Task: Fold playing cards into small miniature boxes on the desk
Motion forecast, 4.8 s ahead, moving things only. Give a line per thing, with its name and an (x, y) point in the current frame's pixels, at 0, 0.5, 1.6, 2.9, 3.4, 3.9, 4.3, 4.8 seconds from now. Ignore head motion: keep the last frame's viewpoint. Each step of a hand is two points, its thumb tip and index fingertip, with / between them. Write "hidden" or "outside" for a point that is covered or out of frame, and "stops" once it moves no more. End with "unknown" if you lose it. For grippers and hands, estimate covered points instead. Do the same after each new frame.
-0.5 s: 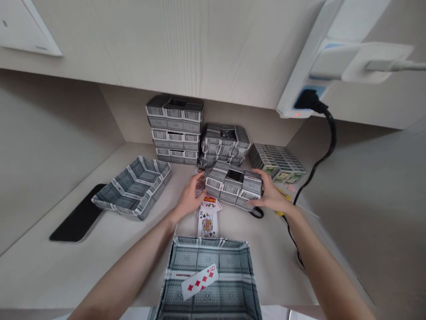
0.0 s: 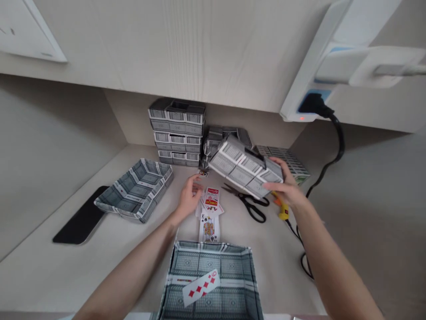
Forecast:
grey playing-card box with top opening: (245, 167) (231, 124) stops
pile of playing cards: (210, 214) (210, 214) (207, 213) (208, 203) stops
king of spades card: (210, 228) (210, 228) (208, 225) (207, 208) (210, 208) (209, 206) (205, 208) (209, 207)
left hand: (199, 190)/(200, 177) (200, 185)/(201, 179) (192, 183)/(194, 177) (194, 184)/(198, 179) (198, 193)/(198, 199) (187, 182)/(197, 192) (187, 183)/(196, 190) (196, 192)/(201, 190)
right hand: (264, 183)/(270, 159) (244, 135)/(251, 118) (215, 242)/(205, 204) (211, 225)/(211, 197) (234, 195)/(225, 193) (227, 188)/(224, 190) (217, 189)/(218, 190) (206, 204)/(209, 194)

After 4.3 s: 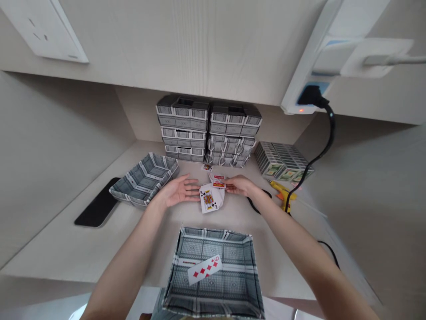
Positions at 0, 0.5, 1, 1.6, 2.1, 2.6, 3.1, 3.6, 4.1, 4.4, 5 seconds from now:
pile of playing cards: (212, 195) (212, 193) (214, 184) (214, 187) (211, 186) (195, 179) (198, 183) (208, 185) (214, 189) (214, 186) (223, 184)
king of spades card: (209, 199) (212, 198) hidden hidden hidden hidden hidden hidden hidden hidden (222, 185)
left hand: (192, 175)/(200, 182) (200, 183)/(205, 182) (212, 193)/(214, 182) (217, 196)/(210, 173) (216, 192)/(213, 183) (200, 178)/(196, 175) (202, 178)/(200, 177) (211, 184)/(208, 180) (209, 199)/(210, 182) (211, 196)/(210, 180) (206, 187)/(206, 183)
right hand: (220, 182)/(221, 183) (210, 195)/(212, 186) (214, 190)/(217, 183) (215, 199)/(219, 179) (217, 203)/(216, 181) (215, 191)/(211, 188) (218, 185)/(220, 178) (218, 184)/(215, 185) (214, 197)/(215, 186) (215, 198)/(217, 184) (219, 191)/(224, 181)

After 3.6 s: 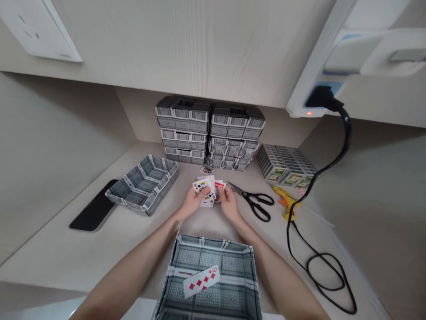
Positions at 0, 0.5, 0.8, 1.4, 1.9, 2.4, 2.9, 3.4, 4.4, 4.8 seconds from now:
pile of playing cards: (208, 189) (214, 194) (213, 191) (224, 189) (227, 189) (224, 189) (219, 195) (215, 193) (197, 180) (194, 178)
king of spades card: hidden hidden hidden (223, 190) (228, 188) (229, 183) (227, 180) (228, 178) (227, 182) (215, 192)
grey card tray with ten of diamonds: (211, 279) (211, 279) (211, 279) (211, 279) (213, 278) (218, 254) stops
left hand: (210, 189)/(208, 184) (209, 204)/(209, 187) (210, 201)/(210, 184) (205, 192)/(205, 188) (207, 242)/(220, 241) (198, 185)/(201, 187) (215, 206)/(216, 189) (215, 204)/(221, 191) (208, 194)/(214, 189) (220, 210)/(215, 179)
right hand: (218, 189)/(215, 189) (213, 203)/(215, 191) (214, 203)/(217, 189) (219, 196)/(225, 186) (222, 193)/(227, 185) (223, 188)/(227, 183) (223, 185)/(230, 180) (226, 184)/(222, 187) (228, 184)/(228, 184) (220, 195)/(218, 182)

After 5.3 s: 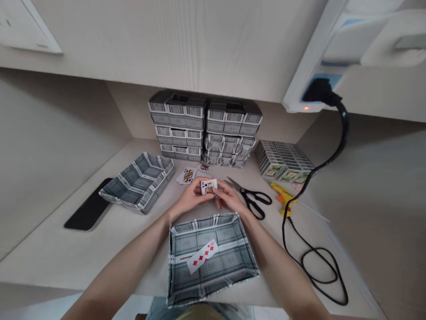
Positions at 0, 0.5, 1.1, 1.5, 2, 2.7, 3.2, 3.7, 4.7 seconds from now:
king of spades card: (209, 187) (212, 189) (212, 193) stops
left hand: (213, 197)/(210, 182) (211, 193)/(213, 187) (213, 193)/(208, 194) (212, 193)/(210, 195) (210, 196)/(209, 193) (213, 195)/(208, 198) (213, 194)/(208, 199) (212, 194)/(208, 199) (210, 188)/(206, 199)
right hand: (214, 192)/(210, 183) (213, 199)/(216, 187) (215, 195)/(216, 194) (210, 204)/(212, 197) (212, 197)/(214, 197) (210, 198)/(213, 202) (212, 195)/(216, 199) stops

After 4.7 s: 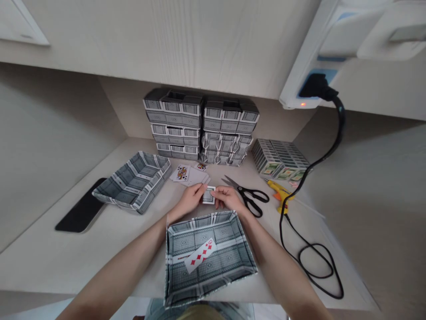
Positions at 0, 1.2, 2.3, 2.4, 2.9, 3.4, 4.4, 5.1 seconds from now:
left hand: (208, 186)/(204, 197) (208, 189)/(205, 198) (208, 190)/(205, 202) (209, 190)/(205, 202) (211, 192)/(207, 202) (209, 191)/(206, 202) (213, 194)/(207, 200) (202, 187)/(208, 181)
right hand: (211, 192)/(215, 199) (211, 192)/(215, 200) (213, 189)/(215, 197) (213, 189)/(215, 197) (214, 187)/(216, 194) (213, 189)/(216, 194) (209, 191)/(213, 195) (215, 190)/(215, 187)

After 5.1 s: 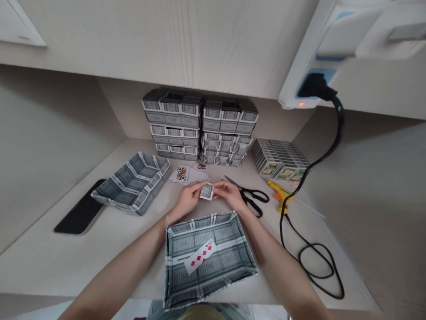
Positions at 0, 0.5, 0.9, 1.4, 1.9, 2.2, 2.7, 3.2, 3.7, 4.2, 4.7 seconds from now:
king of spades card: (207, 191) (205, 196) (204, 199) (208, 193) (209, 195) (212, 188) (211, 187) (208, 189) stops
black-handled scissors: (246, 194) (246, 194) (246, 194) (246, 194) (246, 194) (246, 194) (246, 194) (246, 194) (244, 194) (239, 200) (236, 187)
left hand: (202, 188)/(208, 182) (207, 189)/(205, 196) (207, 190)/(200, 198) (207, 188)/(201, 198) (208, 191)/(204, 198) (212, 197)/(211, 182) (209, 195)/(211, 185) (207, 190)/(207, 191) (207, 188)/(206, 193) (206, 186)/(204, 195) (202, 183)/(200, 192)
right hand: (214, 191)/(215, 188) (208, 194)/(212, 195) (207, 197)/(210, 198) (211, 190)/(213, 196) (212, 191)/(213, 194) (216, 187)/(215, 189) (215, 190)/(214, 188) (218, 186)/(214, 187) (252, 199)/(249, 194) (247, 209)/(250, 199) (238, 194)/(240, 189)

